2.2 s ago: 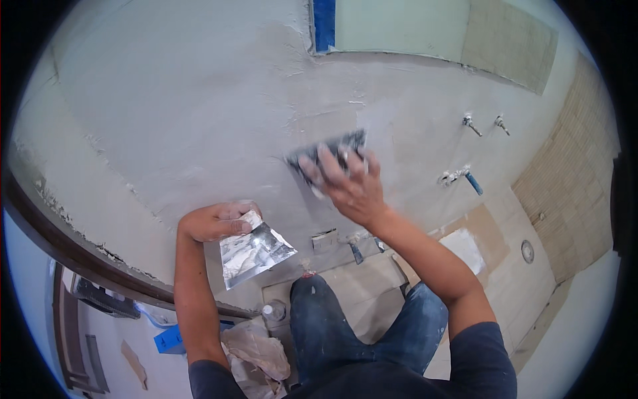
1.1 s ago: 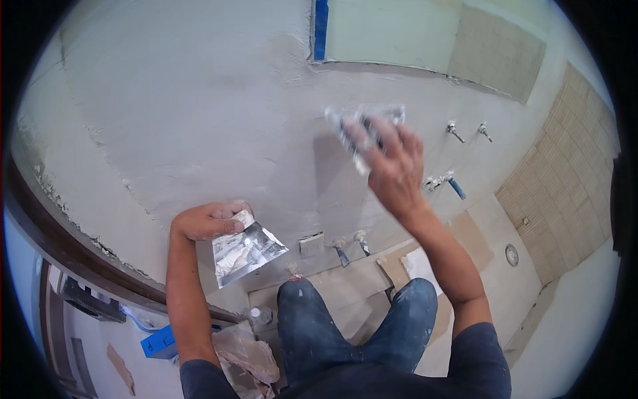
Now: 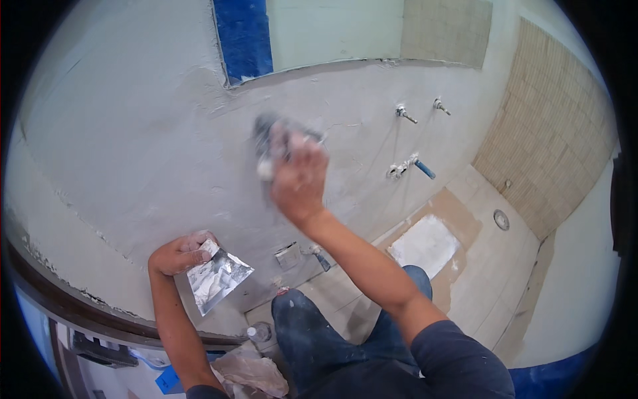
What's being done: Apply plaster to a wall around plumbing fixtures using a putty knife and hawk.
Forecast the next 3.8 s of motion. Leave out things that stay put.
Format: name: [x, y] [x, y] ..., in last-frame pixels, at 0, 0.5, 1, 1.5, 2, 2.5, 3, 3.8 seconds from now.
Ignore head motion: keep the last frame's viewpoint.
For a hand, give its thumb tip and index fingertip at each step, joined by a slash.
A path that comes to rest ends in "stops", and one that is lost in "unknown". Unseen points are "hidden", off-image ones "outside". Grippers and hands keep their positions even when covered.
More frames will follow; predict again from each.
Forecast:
wide steel putty knife: [279, 142] [347, 112] [328, 160] [278, 203] [328, 308] [361, 267] [348, 285] [375, 102]
steel taping knife with plaster lump: [216, 275] [217, 276] [217, 276] [208, 274] [300, 264] [309, 286] [295, 268] [178, 253]
left hand: [209, 254]/[215, 251] [209, 255]/[215, 248] [208, 253]/[214, 249] [201, 251]/[208, 246] [281, 268]/[282, 262] [288, 276]/[292, 271] [270, 257]/[254, 249] [153, 226]/[156, 229]
right hand: [284, 158]/[284, 126] [338, 110]/[351, 91] [327, 168]/[326, 136] [294, 213]/[278, 189] [332, 314]/[321, 315] [374, 276]/[354, 272] [369, 286]/[343, 292] [377, 109]/[380, 93]

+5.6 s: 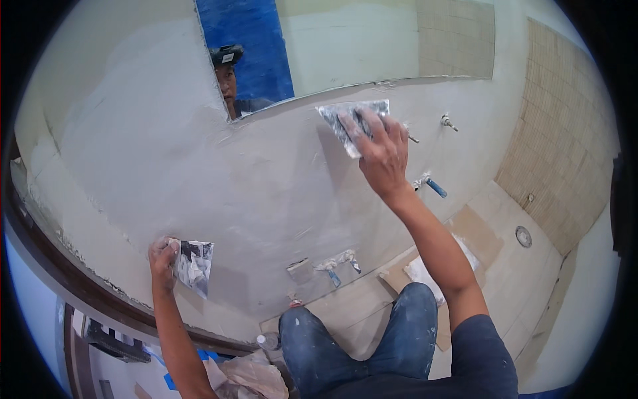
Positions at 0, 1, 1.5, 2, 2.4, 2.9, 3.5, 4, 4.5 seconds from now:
wide steel putty knife: [354, 122] [273, 150] [265, 163] [273, 220] [293, 215] [274, 220] [327, 272] [347, 288] [344, 276]
steel taping knife with plaster lump: [193, 264] [193, 265] [197, 263] [198, 264] [198, 262] [196, 264] [228, 272] [305, 295] [314, 272]
left hand: [173, 242]/[176, 246] [173, 243]/[176, 247] [175, 241]/[178, 245] [177, 242]/[179, 245] [175, 241]/[180, 245] [174, 241]/[177, 245] [204, 259]/[214, 256] [284, 288]/[290, 285] [308, 254]/[296, 249]
right hand: [361, 138]/[340, 117] [289, 167]/[292, 135] [276, 178]/[249, 161] [282, 229]/[260, 219] [306, 229]/[282, 215] [285, 231]/[261, 219] [329, 284]/[311, 271] [358, 301]/[341, 295] [351, 298]/[329, 281]

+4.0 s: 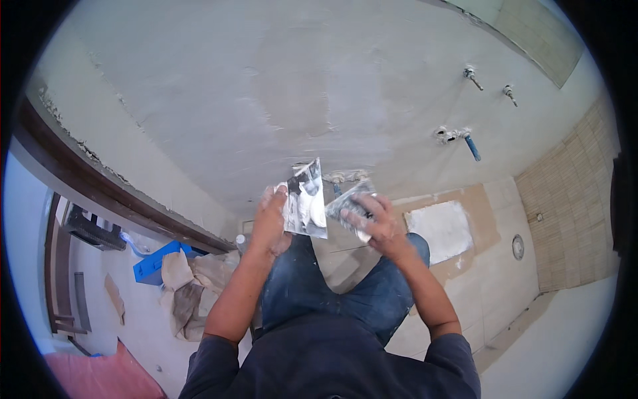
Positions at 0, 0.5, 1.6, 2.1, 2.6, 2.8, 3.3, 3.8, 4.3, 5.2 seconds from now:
wide steel putty knife: [355, 207] [355, 192] [418, 134] [334, 130] [397, 107] [325, 57] [385, 45] [416, 81] [335, 91] [371, 120]
steel taping knife with plaster lump: [305, 200] [323, 176] [174, 94] [171, 99] [174, 101] [173, 100] [172, 101] [171, 102] [170, 107] [177, 100]
left hand: [283, 185]/[292, 185] [325, 153]/[311, 145] [147, 87]/[154, 88] [141, 92]/[154, 93] [148, 93]/[157, 91] [148, 92]/[154, 92] [146, 92]/[151, 93] [146, 93]/[150, 93] [150, 94]/[151, 94] [156, 89]/[156, 88]
right hand: [360, 226]/[347, 212] [354, 220]/[339, 191] [414, 140]/[415, 135] [344, 143]/[362, 124] [387, 101]/[402, 110] [315, 88]/[347, 58] [392, 63]/[375, 36] [402, 96]/[415, 65] [352, 110]/[356, 74] [354, 128]/[384, 115]

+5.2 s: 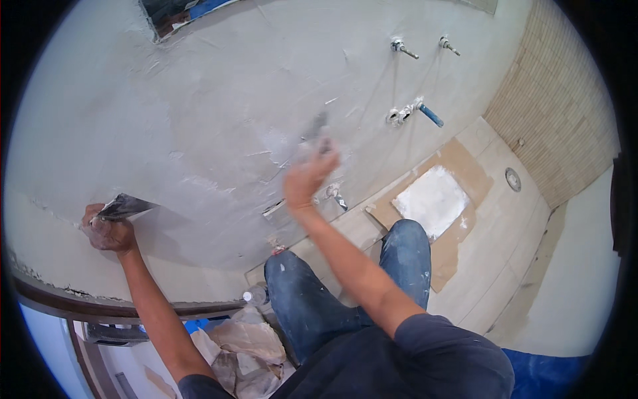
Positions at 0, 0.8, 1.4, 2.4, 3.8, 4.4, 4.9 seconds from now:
wide steel putty knife: [314, 138] [238, 178] [280, 193] [369, 86] [291, 74] [252, 73] [363, 107]
right hand: [301, 154]/[324, 128] [247, 195]/[257, 163] [296, 196]/[283, 177] [365, 108]/[369, 72] [301, 102]/[300, 65] [261, 102]/[271, 61] [345, 128]/[357, 96]

